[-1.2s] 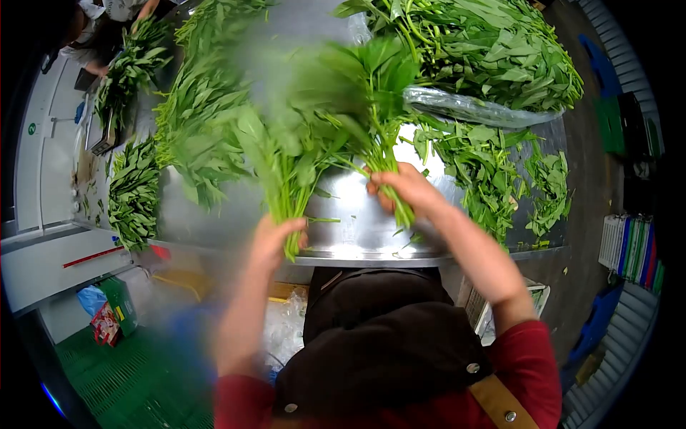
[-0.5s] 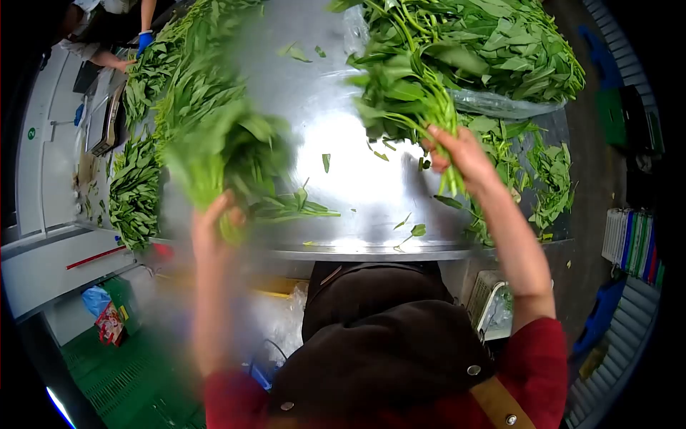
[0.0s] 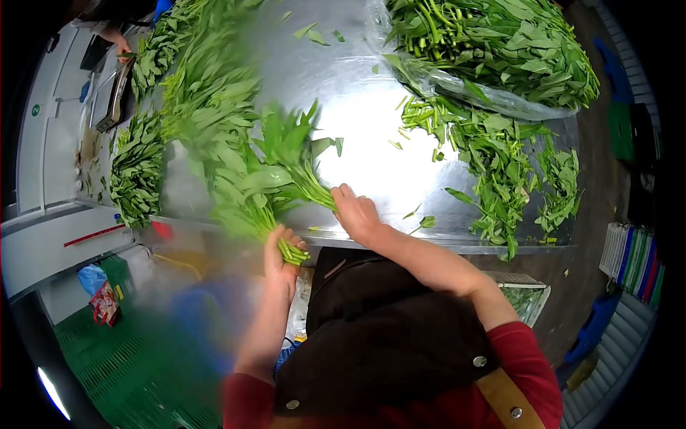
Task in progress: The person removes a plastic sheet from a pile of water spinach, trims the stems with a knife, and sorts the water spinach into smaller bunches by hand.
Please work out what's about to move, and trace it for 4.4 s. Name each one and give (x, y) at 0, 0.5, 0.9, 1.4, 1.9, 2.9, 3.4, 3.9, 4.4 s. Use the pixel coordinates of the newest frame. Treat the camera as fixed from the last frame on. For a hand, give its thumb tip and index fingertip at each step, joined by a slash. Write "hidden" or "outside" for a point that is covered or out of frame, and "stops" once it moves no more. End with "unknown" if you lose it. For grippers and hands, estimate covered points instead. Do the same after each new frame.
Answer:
bunch of water spinach: (249, 198) (234, 202) (174, 198) (317, 131) (337, 136) (340, 130) (276, 85) (313, 151) (312, 153)
small bunch of water spinach: (295, 156) (300, 157) (430, 65) (371, 114) hidden hidden hidden hidden hidden
left hand: (280, 226)/(281, 231) (229, 230)/(230, 241) (165, 202)/(171, 208) (347, 169)/(353, 170) (354, 195)/(361, 185) (368, 201)/(369, 188) (331, 164)/(327, 149) (259, 199)/(258, 180) (260, 200)/(258, 180)
right hand: (340, 209)/(339, 198) (325, 196)/(330, 183) (426, 96)/(427, 104) (355, 169)/(355, 176) (367, 176)/(382, 177) (382, 165)/(388, 163) (312, 185)/(307, 175) (484, 158)/(474, 144) (403, 163)/(392, 145)

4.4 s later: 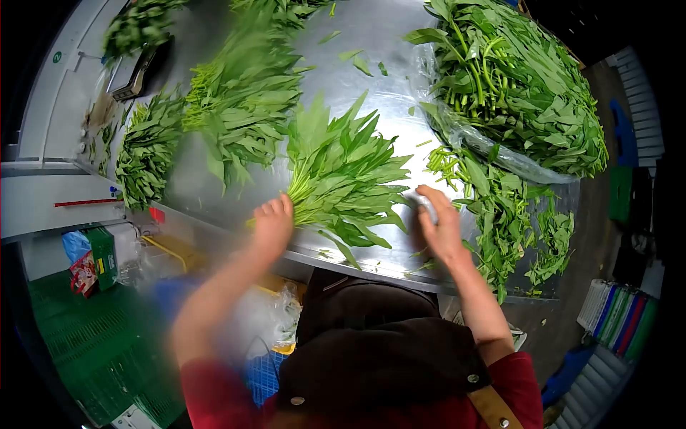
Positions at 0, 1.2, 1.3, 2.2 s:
bunch of water spinach: (338, 180) (195, 175) (182, 171) (238, 110)
left hand: (278, 215)/(280, 195) (185, 168)/(191, 158) (173, 160)/(181, 153) (201, 96)/(199, 103)
right hand: (426, 210)/(421, 192) (188, 197)/(177, 142) (175, 188)/(163, 129) (327, 178)/(326, 174)

